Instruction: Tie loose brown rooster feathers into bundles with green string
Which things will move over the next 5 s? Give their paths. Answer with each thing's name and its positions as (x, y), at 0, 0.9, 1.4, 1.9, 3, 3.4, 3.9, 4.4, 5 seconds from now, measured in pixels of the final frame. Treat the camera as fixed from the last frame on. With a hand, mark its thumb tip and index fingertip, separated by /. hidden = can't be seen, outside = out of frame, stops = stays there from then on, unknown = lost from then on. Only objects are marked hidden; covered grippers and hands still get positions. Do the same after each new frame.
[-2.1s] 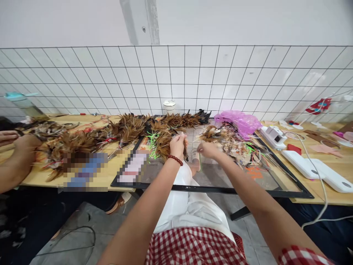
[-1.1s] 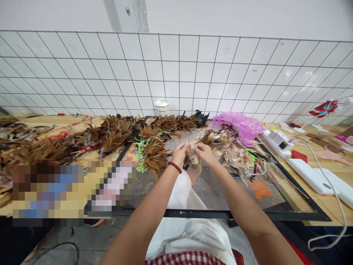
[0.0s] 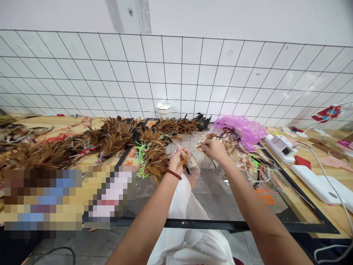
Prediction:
small bunch of brown rooster feathers: (185, 160) (186, 163) (187, 163) (187, 167) (194, 168) (196, 170) (190, 170) (191, 167) (193, 174)
left hand: (182, 145)/(182, 150) (184, 145)/(184, 151) (190, 149)/(190, 154) (193, 151)/(193, 155) (200, 153)/(199, 157) (202, 155)/(200, 163) (198, 152)/(197, 157) (196, 152)/(196, 154) (201, 155)/(201, 159)
right hand: (204, 146)/(203, 147) (204, 150)/(205, 149) (196, 148)/(193, 148) (196, 146)/(197, 149) (200, 153)/(201, 156) (200, 154)/(200, 155) (213, 155)/(213, 157) (211, 158)/(210, 159) (211, 151)/(208, 148)

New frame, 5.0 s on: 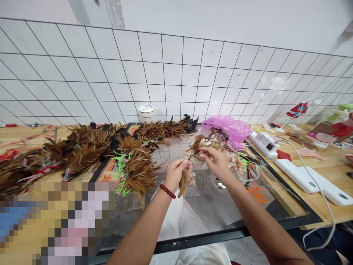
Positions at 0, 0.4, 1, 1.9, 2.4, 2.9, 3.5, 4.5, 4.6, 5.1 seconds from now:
small bunch of brown rooster feathers: (184, 180) (185, 179) (187, 179) (181, 177) (182, 176) (180, 172) (181, 174) (187, 179) (186, 178) (188, 182)
left hand: (191, 159)/(192, 163) (193, 162)/(194, 165) (196, 163)/(196, 167) (186, 155)/(186, 160) (187, 156)/(186, 161) (181, 154)/(181, 159) (183, 154)/(183, 159) (188, 159)/(189, 163) (190, 159)/(191, 164) (198, 163)/(197, 170)
right hand: (201, 154)/(198, 150) (197, 156)/(199, 158) (195, 159)/(196, 162) (208, 154)/(206, 154) (200, 159)/(194, 158) (205, 156)/(200, 153) (198, 162)/(198, 164) (191, 162)/(190, 160) (192, 161)/(191, 159) (194, 161)/(194, 163)

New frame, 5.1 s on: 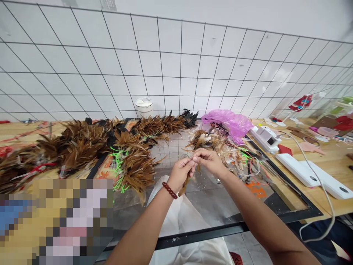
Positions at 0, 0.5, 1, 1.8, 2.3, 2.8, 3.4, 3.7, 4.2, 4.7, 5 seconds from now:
small bunch of brown rooster feathers: (186, 180) (181, 174) (183, 173) (188, 175) (187, 181) (183, 174) (175, 169) (180, 172) (173, 171) stops
left hand: (197, 161)/(195, 167) (183, 152)/(184, 158) (187, 154)/(186, 159) (194, 158)/(193, 163) (198, 161)/(196, 169) (185, 156)/(186, 163) (176, 152)/(179, 158) (184, 158)/(187, 165) (178, 153)/(179, 160) (173, 151)/(174, 157) (174, 152)/(174, 158)
right hand: (193, 158)/(192, 160) (199, 164)/(202, 165) (189, 167)/(193, 169) (194, 160)/(195, 160) (194, 159)/(194, 160) (196, 155)/(195, 158) (198, 160)/(196, 162) (189, 157)/(191, 159) (197, 162)/(197, 163) (192, 143)/(190, 145) (201, 154)/(197, 154)

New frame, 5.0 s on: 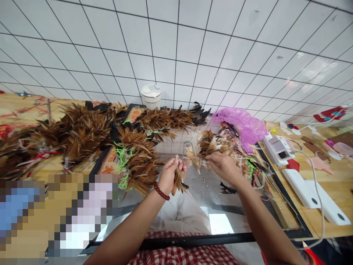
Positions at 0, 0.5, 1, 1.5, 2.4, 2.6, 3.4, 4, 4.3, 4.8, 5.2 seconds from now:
small bunch of brown rooster feathers: (178, 178) (177, 178) (179, 177) (182, 180) (180, 185) (184, 185) (177, 177) stops
left hand: (181, 159)/(180, 164) (180, 159)/(180, 165) (182, 161)/(183, 164) (185, 163)/(188, 164) (190, 167)/(190, 174) (193, 169)/(194, 176) (177, 158)/(177, 164) (180, 159)/(179, 166) (180, 159)/(178, 167) (181, 159)/(181, 164) (180, 160)/(181, 161)
right hand: (208, 162)/(204, 160) (189, 150)/(189, 152) (182, 165)/(180, 159) (187, 165)/(182, 155) (188, 164)/(188, 165) (188, 166)/(189, 170) (196, 158)/(195, 156) (206, 159)/(206, 158) (202, 134)/(199, 134) (191, 154)/(192, 158) (180, 163)/(183, 166)

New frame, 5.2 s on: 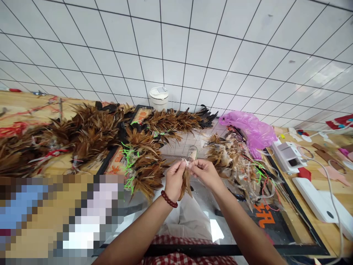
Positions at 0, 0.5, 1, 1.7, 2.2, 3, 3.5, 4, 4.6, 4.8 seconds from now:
small bunch of brown rooster feathers: (186, 180) (186, 184) (212, 163) (201, 175) (187, 176) (195, 178) (196, 180) (199, 184) (195, 180) (195, 180)
left hand: (187, 162)/(188, 164) (191, 165)/(190, 171) (202, 184)/(201, 187) (204, 166)/(204, 170) (190, 160)/(190, 164) (196, 164)/(197, 168) (201, 168)/(200, 177) (204, 172)/(200, 182) (193, 164)/(192, 168) (194, 164)/(193, 169)
right hand: (187, 166)/(190, 169) (198, 162)/(195, 162) (224, 147)/(223, 151) (202, 156)/(202, 159) (203, 136)/(203, 138) (195, 169)/(200, 160) (199, 165)/(198, 168) (204, 167)/(203, 172) (261, 171)/(258, 172) (265, 175)/(260, 174)

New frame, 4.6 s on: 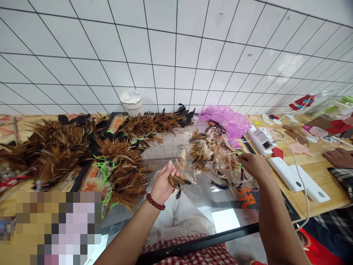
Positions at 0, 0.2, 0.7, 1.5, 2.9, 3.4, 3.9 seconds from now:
piece of green string: (239, 154) (240, 156) (241, 157) (204, 152) (179, 163) (203, 168) (192, 203)
left hand: (172, 165)/(173, 170) (173, 165)/(173, 170) (174, 165)/(175, 170) (178, 167)/(178, 174) (182, 166)/(183, 172) (174, 160)/(174, 168) (186, 170)/(187, 177)
right hand: (239, 159)/(238, 161) (243, 162)/(240, 162) (243, 157)/(243, 157) (203, 156)/(205, 154) (179, 163)/(180, 167) (203, 174)/(203, 179) (185, 167)/(182, 168)

